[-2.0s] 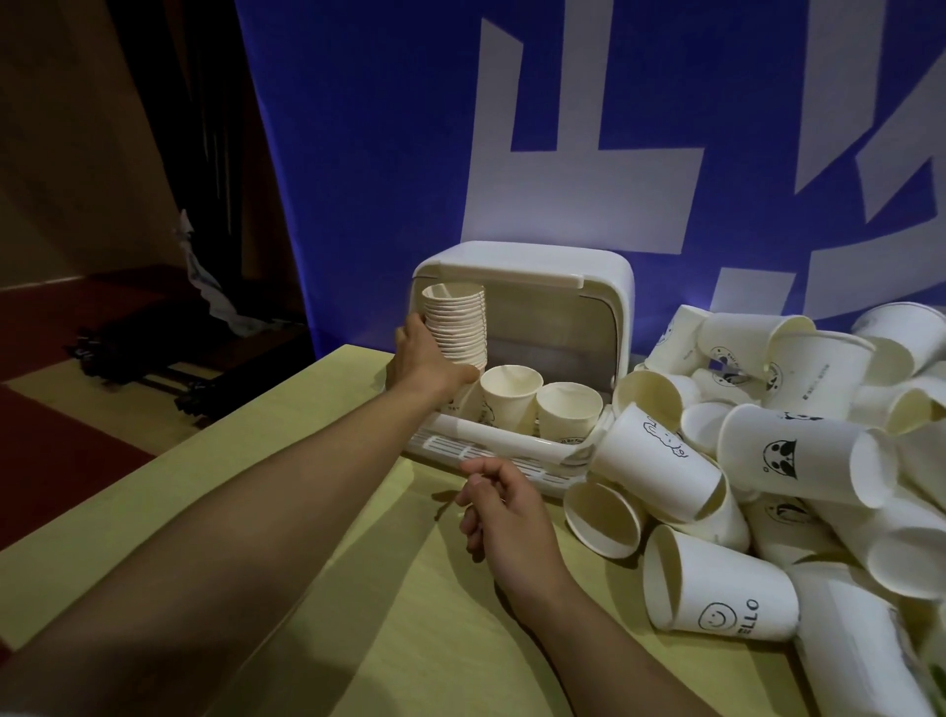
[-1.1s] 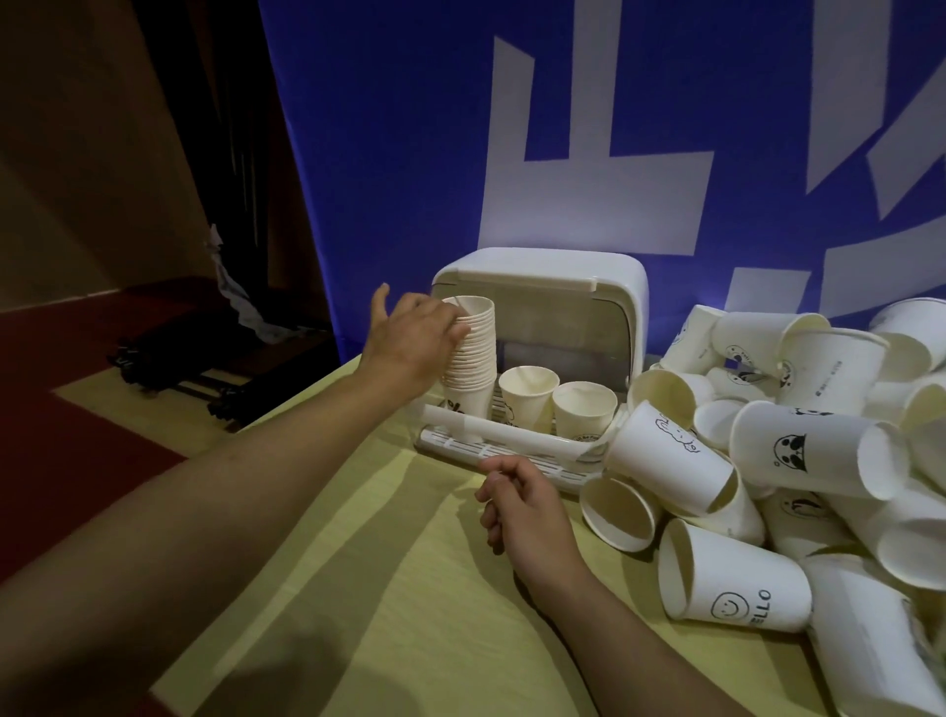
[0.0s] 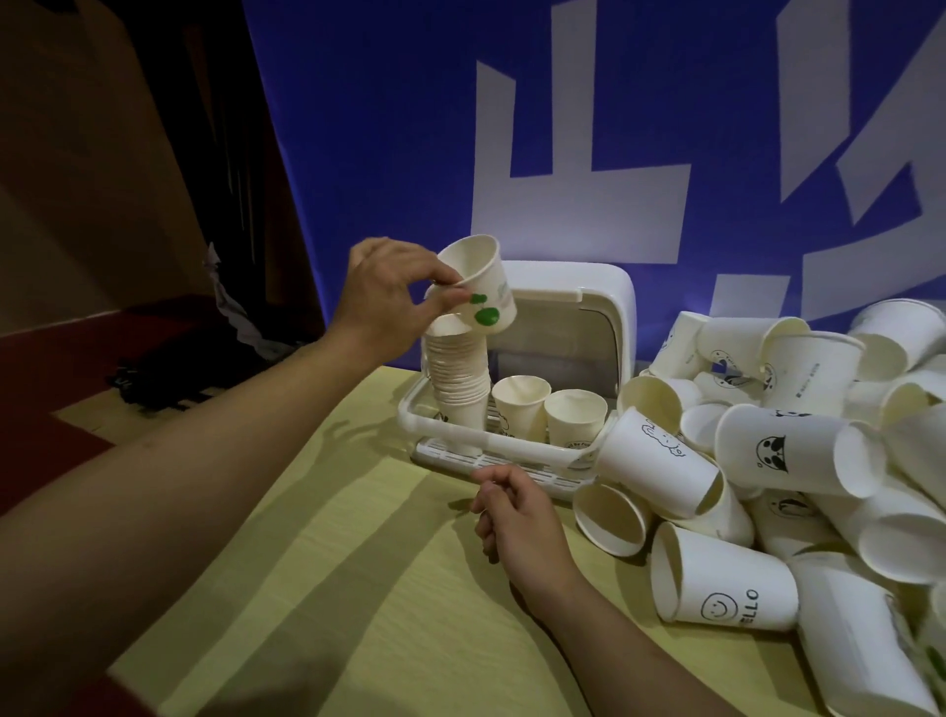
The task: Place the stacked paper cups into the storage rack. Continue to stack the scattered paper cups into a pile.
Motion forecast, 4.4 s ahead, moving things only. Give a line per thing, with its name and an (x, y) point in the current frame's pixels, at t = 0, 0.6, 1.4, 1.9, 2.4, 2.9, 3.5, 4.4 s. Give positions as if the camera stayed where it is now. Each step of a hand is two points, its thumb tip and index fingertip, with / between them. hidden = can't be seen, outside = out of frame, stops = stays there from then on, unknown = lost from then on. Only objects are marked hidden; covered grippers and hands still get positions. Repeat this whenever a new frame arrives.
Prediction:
tall stack of paper cups with percent print: (458, 378) (458, 378) (462, 369) (474, 350) (469, 353) (460, 359) stops
paper cup with green spots: (477, 285) (520, 362) (516, 400) stops
HELLO smiley paper cup stack: (724, 581) (724, 581) (724, 581) (724, 581) (724, 581) (724, 581) (707, 578) outside
left hand: (471, 291)/(454, 282) (516, 388)/(519, 384) (494, 389)/(423, 338) (503, 365)/(452, 330) (484, 345)/(442, 326) (495, 418)/(499, 403) outside/(724, 682) outside
right hand: (484, 486)/(468, 478) (486, 486)/(467, 477) (484, 488)/(466, 480) (486, 489)/(467, 481) (486, 489)/(467, 484) (557, 507)/(532, 496) (735, 659)/(724, 555) outside

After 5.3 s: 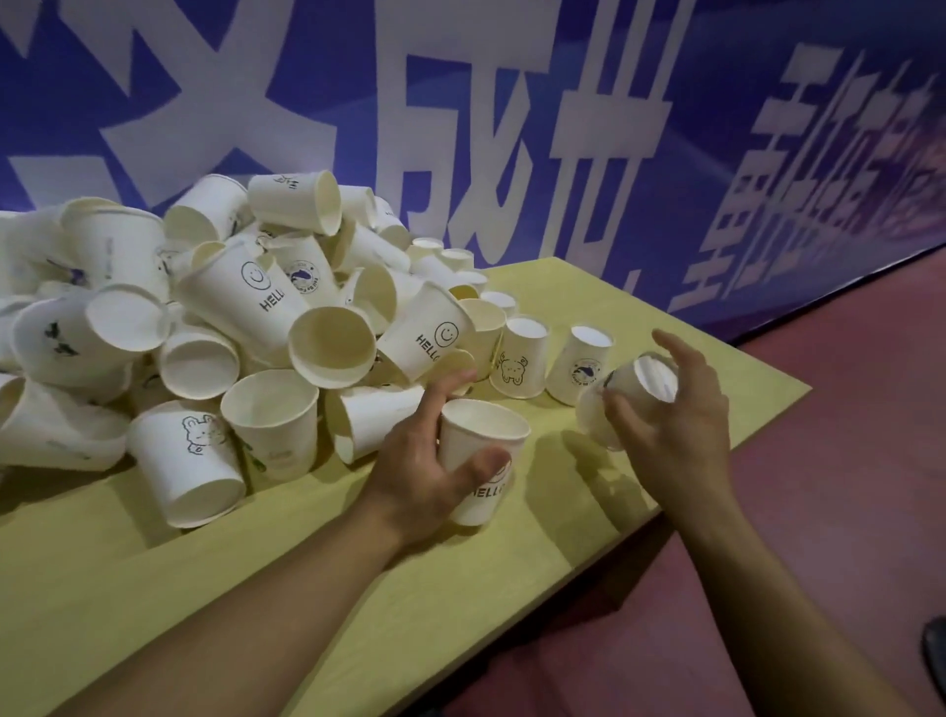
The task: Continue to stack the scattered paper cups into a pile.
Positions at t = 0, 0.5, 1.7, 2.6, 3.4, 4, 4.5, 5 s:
paper cup with blue whale logo: (627, 399) (503, 395) hidden hidden hidden hidden hidden hidden
paper cup with blue whale logo: (579, 365) (579, 365) (547, 348) hidden hidden hidden hidden hidden
paper cup with bunny drawing: (519, 358) (519, 358) (519, 358) (519, 358) (503, 346) (494, 367) hidden hidden
left hand: (508, 453)/(481, 366) (528, 477)/(452, 338) (515, 460)/(494, 362) (498, 436)/(466, 376) (506, 447)/(469, 345) (507, 447)/(440, 335) (493, 433)/(466, 373) (490, 427)/(466, 364)
right hand: (610, 391)/(653, 333) (513, 396)/(559, 342) (566, 372)/(605, 330) (531, 359)/(537, 318) (531, 366)/(548, 353) (525, 386)/(552, 319) (548, 338)/(534, 324) (467, 345)/(502, 291)

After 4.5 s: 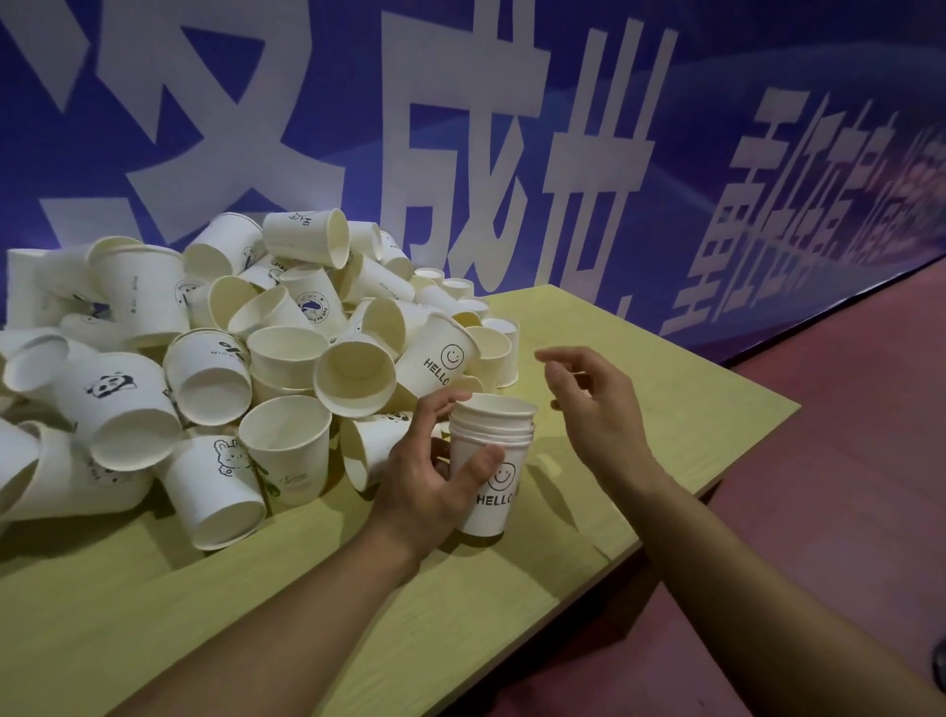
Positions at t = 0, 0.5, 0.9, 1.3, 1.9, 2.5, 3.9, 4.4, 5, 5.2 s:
HELLO smiley paper cup stack: (489, 467) (489, 469) (489, 470) (489, 466) (486, 465) (487, 459) (441, 476) (324, 519) (323, 524) (339, 530)
white paper cup with small print: (500, 350) (503, 344) (505, 345) (542, 343) (482, 403) hidden hidden hidden hidden hidden
HELLO smiley paper cup: hidden hidden hidden (496, 351) (496, 351) (502, 354) (443, 403) hidden hidden hidden
left hand: (502, 452)/(475, 395) (499, 447)/(475, 387) (496, 448)/(475, 387) (497, 447)/(468, 375) (501, 451)/(463, 373) (495, 444)/(465, 378) (462, 465)/(425, 373) (332, 494)/(285, 399) (329, 503)/(286, 398) (347, 506)/(305, 405)
right hand: (549, 361)/(536, 349) (471, 370)/(503, 318) (469, 371)/(501, 319) (538, 337)/(578, 300) (538, 389)/(507, 371) (513, 349)/(520, 340) (496, 398)/(485, 399) (442, 364)/(491, 334) (442, 346)/(493, 325) (421, 350)/(483, 310)

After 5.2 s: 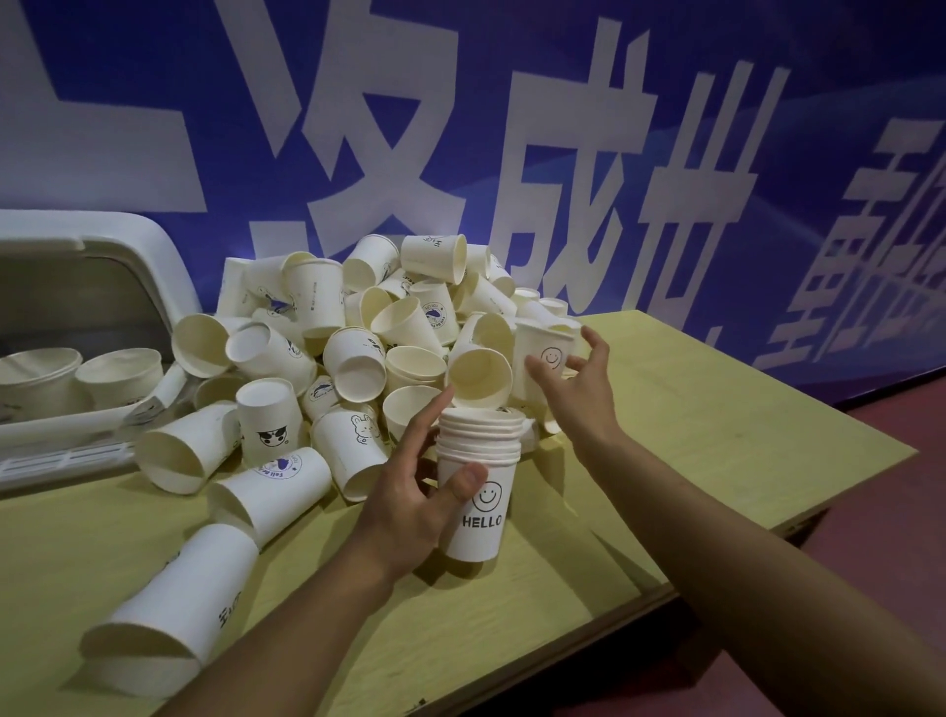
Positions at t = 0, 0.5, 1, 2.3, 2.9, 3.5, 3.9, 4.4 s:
HELLO smiley paper cup stack: (477, 485) (487, 494) (480, 479) (477, 477) (456, 458) (487, 488) (472, 471) (481, 474)
HELLO smiley paper cup: (542, 361) (555, 355) (487, 406) hidden hidden hidden hidden hidden
paper cup with panda print: hidden hidden hidden hidden (512, 449) (511, 369) hidden hidden
left hand: (487, 466)/(455, 385) (500, 482)/(459, 386) (495, 483)/(445, 379) (490, 478)/(457, 386) (465, 455)/(416, 374) (498, 490)/(457, 385) (488, 476)/(443, 380) (493, 476)/(447, 378)
right hand: (531, 356)/(586, 326) (556, 352)/(595, 306) (526, 411)/(506, 375) (529, 384)/(485, 375) (497, 477)/(499, 408) (512, 383)/(550, 313) (538, 388)/(545, 369) (556, 395)/(606, 354)

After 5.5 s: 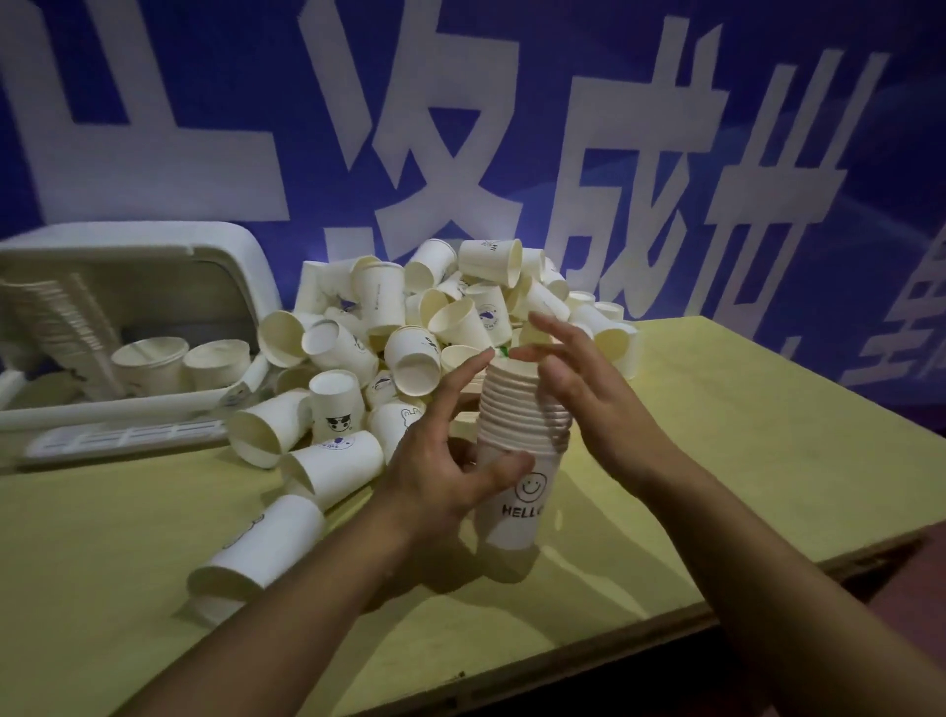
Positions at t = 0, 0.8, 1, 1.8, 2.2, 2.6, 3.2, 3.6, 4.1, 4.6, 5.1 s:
HELLO smiley paper cup stack: (520, 455) (28, 507) (7, 510) (165, 509) (179, 508) (177, 502) (151, 513) (187, 505) (157, 506) (150, 509) (183, 508)
paper cup with cartoon doodle: (257, 557) (257, 557) (221, 567) (286, 359) (252, 375) hidden hidden hidden hidden hidden hidden
paper cup with blue whale logo: (333, 467) (333, 467) (333, 467) (333, 467) (333, 467) (333, 467) (292, 400) (258, 389) hidden hidden hidden
paper cup with bunny drawing: (396, 430) (396, 430) (396, 430) (396, 430) (396, 430) (396, 430) (393, 428) (390, 427) (388, 425) (294, 419) (215, 391)
left hand: (528, 461)/(491, 345) (14, 507)/outside (1, 505)/outside (209, 523)/(70, 434) (229, 529)/(78, 434) (199, 517)/(60, 439) (185, 524)/(33, 442) (223, 534)/(94, 439) (180, 519)/(62, 443) (168, 527)/(52, 448) (215, 536)/(116, 445)
right hand: (543, 354)/(531, 310) (237, 596)/(165, 515) (206, 601)/(142, 531) (234, 364)/(278, 282) (195, 411)/(257, 306) (255, 437)/(234, 384) (265, 429)/(292, 340) (245, 421)/(287, 336) (336, 442)/(347, 396) (280, 448)/(299, 370) (240, 413)/(269, 351)

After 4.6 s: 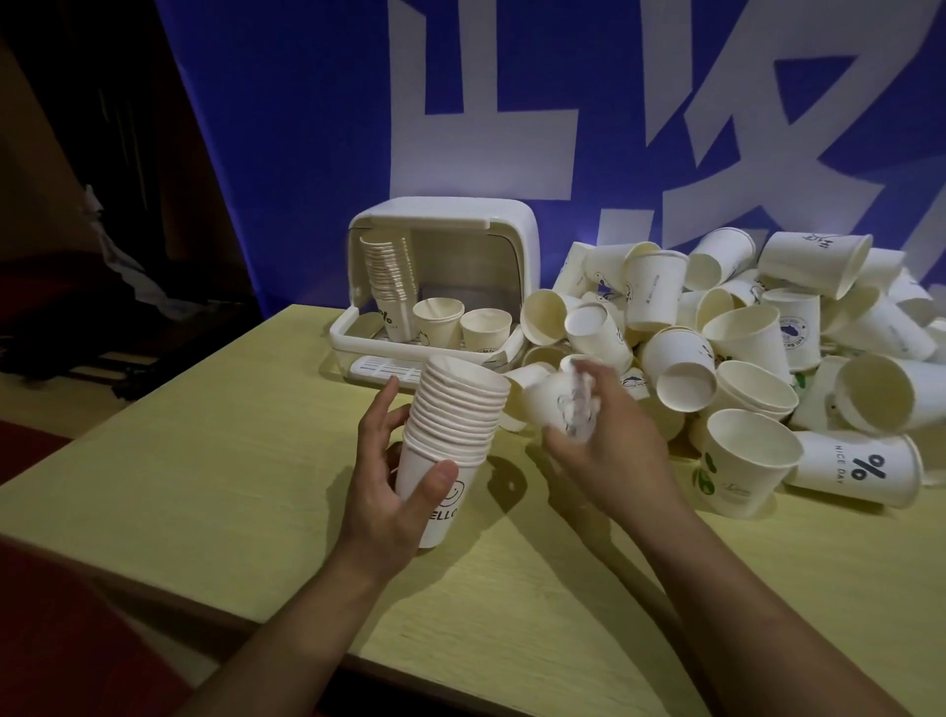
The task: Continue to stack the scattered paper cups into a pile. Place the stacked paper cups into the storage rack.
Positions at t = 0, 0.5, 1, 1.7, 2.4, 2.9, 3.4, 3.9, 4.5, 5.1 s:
HELLO smiley paper cup stack: (446, 451) (471, 460) (451, 449) (463, 457) (474, 462) (464, 455) (571, 435) (568, 449) (542, 445) (446, 388)
paper cup with bunny drawing: (563, 404) (520, 364) hidden hidden hidden hidden hidden hidden hidden hidden
paper cup with panda print: (578, 395) (578, 395) (578, 395) (573, 340) (524, 364) hidden hidden hidden hidden hidden
paper cup with green leaf print: (745, 461) (745, 461) (745, 461) (745, 461) (745, 461) (745, 461) (745, 461) (740, 346) (556, 356) hidden
left hand: (455, 470)/(396, 379) (489, 495)/(436, 390) (456, 466)/(403, 379) (467, 477)/(441, 395) (474, 479)/(454, 399) (464, 468)/(423, 376) (596, 467)/(529, 334) (586, 488)/(558, 360) (572, 467)/(506, 335) (480, 398)/(405, 310)
right hand: (541, 427)/(573, 355) (533, 389)/(564, 333) (568, 414)/(582, 361) (581, 369)/(627, 343) (561, 390)/(561, 333) (557, 406)/(559, 356) (713, 463)/(781, 392) (750, 345)/(840, 282) (567, 357)/(576, 319) (557, 406)/(545, 388)

